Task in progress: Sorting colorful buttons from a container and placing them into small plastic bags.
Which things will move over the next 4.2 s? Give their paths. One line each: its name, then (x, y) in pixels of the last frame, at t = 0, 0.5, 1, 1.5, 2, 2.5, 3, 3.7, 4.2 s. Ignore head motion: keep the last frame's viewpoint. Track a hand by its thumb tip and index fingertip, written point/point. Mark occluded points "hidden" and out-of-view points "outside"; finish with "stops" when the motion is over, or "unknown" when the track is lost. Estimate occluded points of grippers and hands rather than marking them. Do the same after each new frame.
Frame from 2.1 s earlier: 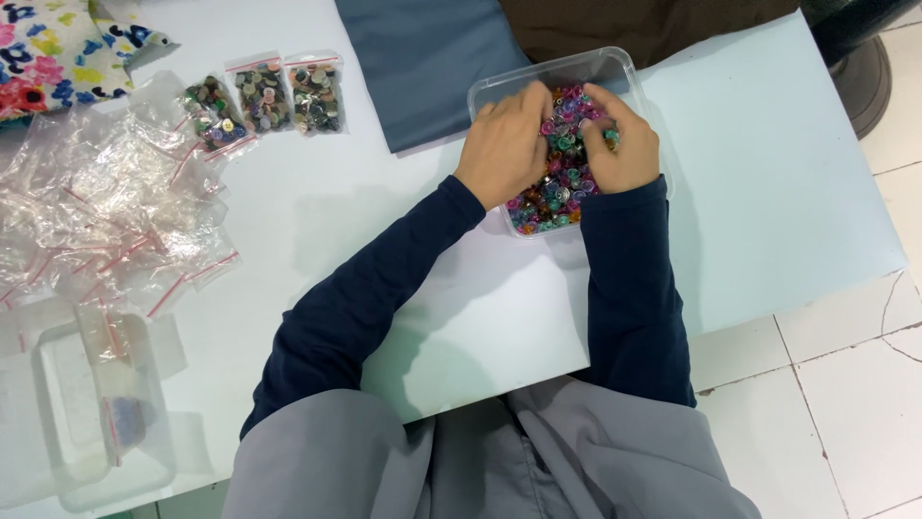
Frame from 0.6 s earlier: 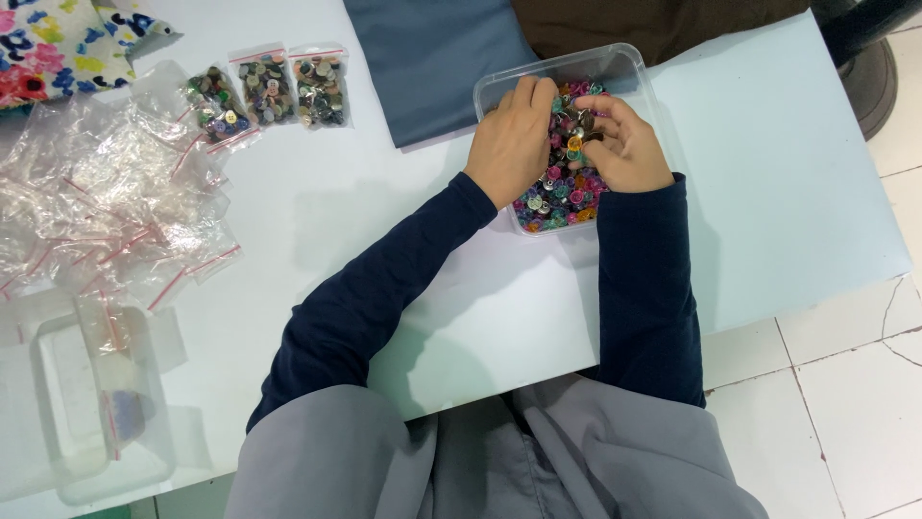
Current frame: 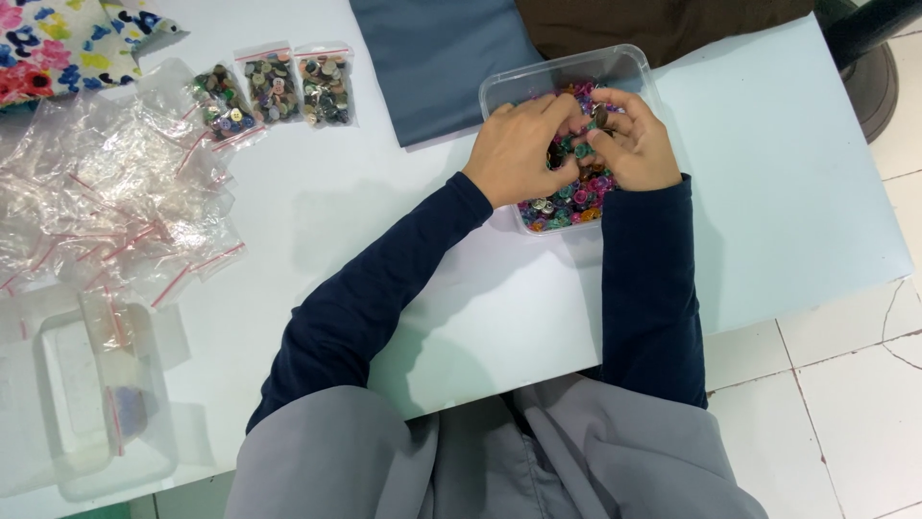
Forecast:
teal translucent button: hidden hidden hidden hidden hidden (402, 196) (398, 221) (396, 217) (394, 215)
left hand: (572, 158)/(570, 128) (570, 146)/(572, 136) (560, 115)/(569, 102) (561, 119)/(565, 118) (526, 101)/(527, 82) (408, 205)/(401, 184) (402, 228)/(400, 218) (395, 226)/(398, 213) (393, 227)/(398, 204)
right hand: (587, 131)/(592, 95) (598, 121)/(590, 99) (602, 131)/(594, 101) (581, 148)/(569, 135) (638, 126)/(620, 107) (413, 257)/(403, 244) (429, 211)/(419, 197) stops

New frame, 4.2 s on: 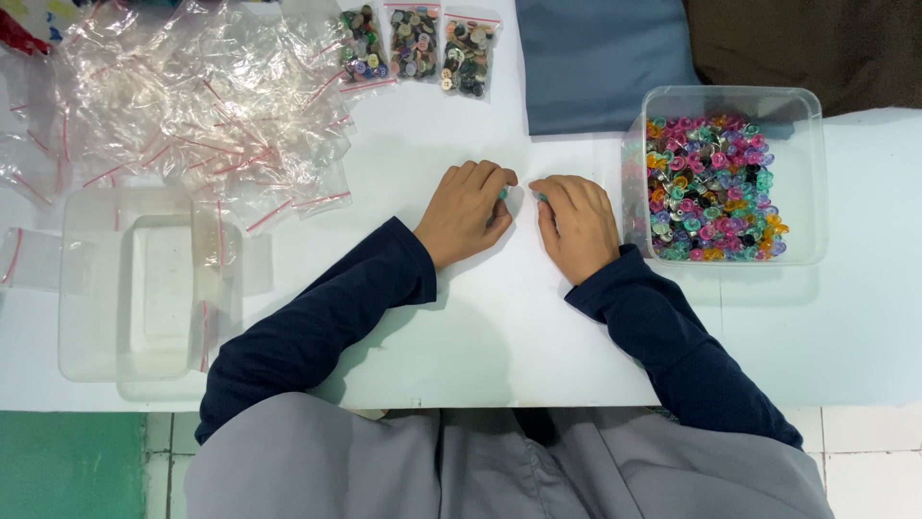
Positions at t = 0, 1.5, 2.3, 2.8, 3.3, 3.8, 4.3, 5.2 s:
teal translucent button: hidden hidden hidden hidden hidden hidden (551, 145) (439, 189)
left hand: (498, 205)/(511, 184) (658, 185)/(689, 149) (676, 157)/(725, 128) (711, 171)/(714, 150) (705, 158)/(697, 152) (721, 156)/(715, 147) (555, 154)/(570, 136) (435, 196)/(433, 184)
right hand: (540, 203)/(532, 186) (681, 188)/(701, 133) (730, 150)/(719, 131) (737, 173)/(724, 130) (727, 158)/(731, 118) (716, 145)/(695, 144) (703, 154)/(711, 139) (460, 207)/(450, 198)

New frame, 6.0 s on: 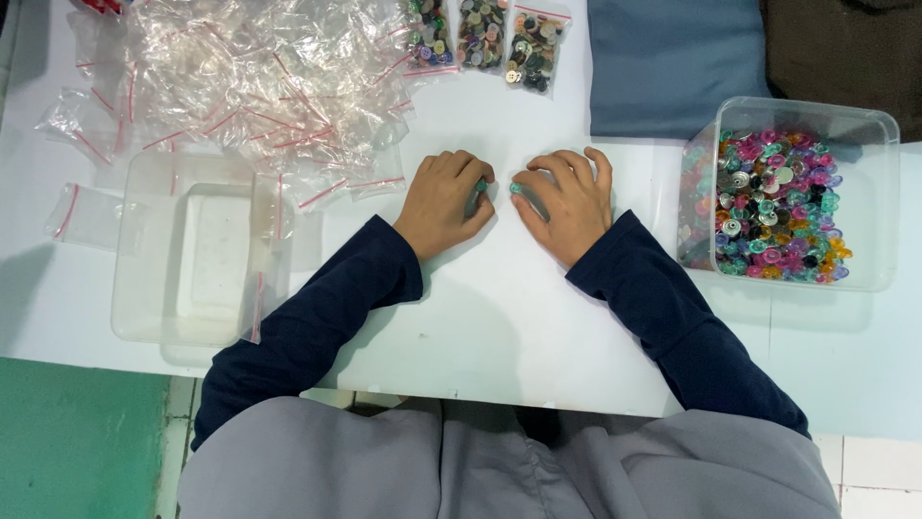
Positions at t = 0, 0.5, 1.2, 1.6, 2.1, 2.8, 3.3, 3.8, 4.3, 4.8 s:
left hand: (483, 196)/(489, 182) (480, 195)/(488, 179) (484, 195)/(488, 183) (483, 197)/(488, 185) (532, 175)/(534, 162) (715, 197)/(764, 137) (710, 203)/(745, 162) (736, 179)/(769, 147) (782, 170)/(810, 135) (792, 174)/(809, 142)
right hand: (516, 195)/(518, 181) (518, 199)/(528, 181) (561, 198)/(569, 191) (560, 199)/(567, 190) (583, 219)/(595, 192) (719, 198)/(744, 147) (718, 204)/(725, 171) (785, 163)/(782, 153) (791, 162)/(790, 148) (777, 174)/(775, 160)

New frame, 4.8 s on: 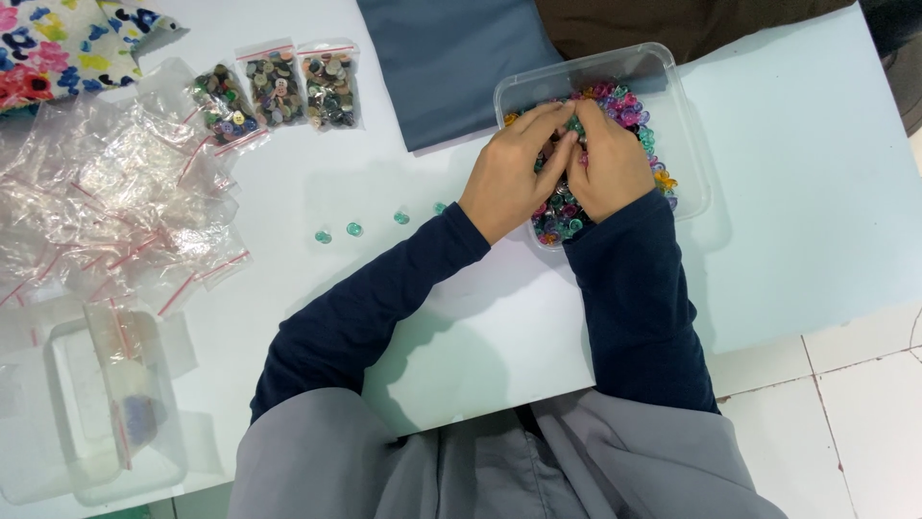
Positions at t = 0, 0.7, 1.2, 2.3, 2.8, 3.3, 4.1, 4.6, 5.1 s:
left hand: (571, 140)/(573, 105) (558, 131)/(564, 116) (563, 138)/(571, 118) (415, 236)/(409, 227) (409, 234)/(412, 221) (404, 248)/(412, 210) (407, 240)/(415, 210) stops
right hand: (575, 137)/(569, 125) (567, 132)/(560, 111) (583, 131)/(567, 120) (430, 234)/(427, 226) (445, 222)/(436, 211) (462, 227)/(436, 203) (452, 233)/(430, 208) (450, 223)/(435, 204) (445, 224)/(435, 202)

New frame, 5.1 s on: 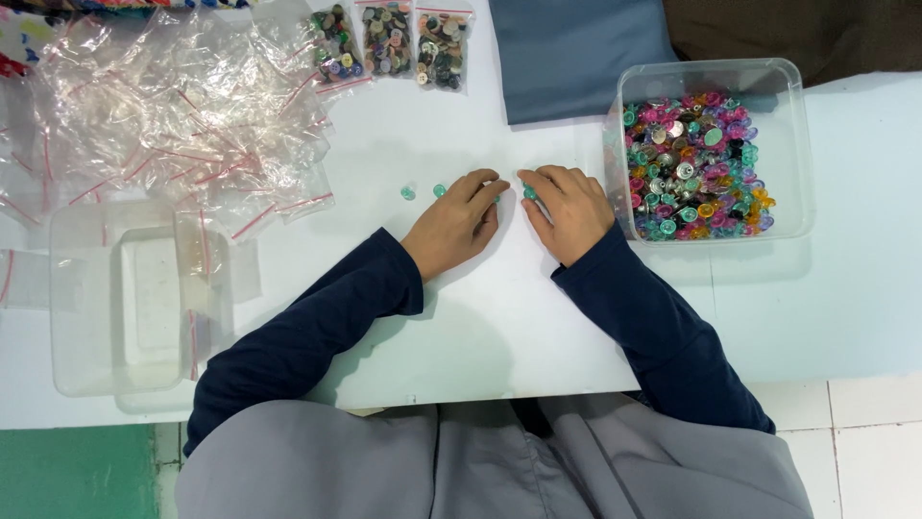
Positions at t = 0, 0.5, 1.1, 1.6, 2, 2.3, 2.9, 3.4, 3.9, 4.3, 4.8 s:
teal translucent button: hidden hidden hidden hidden hidden hidden hidden hidden (428, 207) (431, 206) (452, 200)
left hand: (491, 207)/(506, 184) (505, 223)/(518, 186) (639, 150)/(646, 149) (623, 139)/(627, 164) (635, 134)/(652, 145) (665, 129)/(665, 120) (433, 196)/(428, 179) (408, 206)/(413, 193) (417, 198)/(421, 180) (424, 194)/(423, 176) (430, 202)/(432, 186)
right hand: (526, 200)/(522, 176) (531, 186)/(535, 151) (652, 155)/(659, 121) (664, 161)/(656, 132) (693, 128)/(682, 109) (693, 121)/(687, 107) (498, 218)/(489, 210) (454, 214)/(442, 208) (438, 216)/(429, 200) (433, 218)/(431, 197) (454, 203)/(449, 194)

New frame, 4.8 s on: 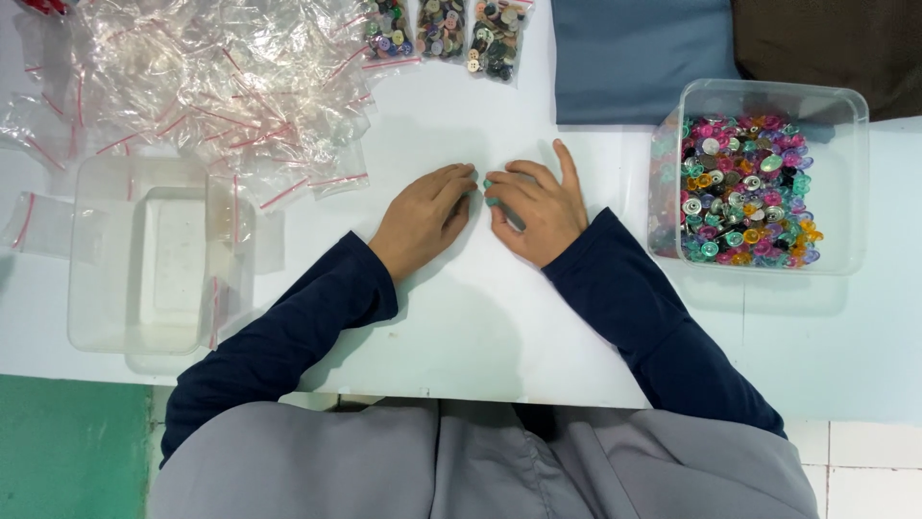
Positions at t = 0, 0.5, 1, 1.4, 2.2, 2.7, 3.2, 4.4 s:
left hand: (468, 200)/(473, 183) (468, 204)/(477, 189) (461, 214)/(471, 176) (471, 212)/(477, 181) (473, 211)/(481, 185) (497, 216)/(490, 180) (503, 205)/(499, 193) (505, 209)/(511, 191)
right hand: (493, 203)/(488, 194) (507, 208)/(502, 196) (509, 205)/(499, 187) (506, 204)/(497, 187) (522, 205)/(526, 192) (532, 206)/(533, 183) (544, 204)/(533, 183) (535, 202)/(533, 183)

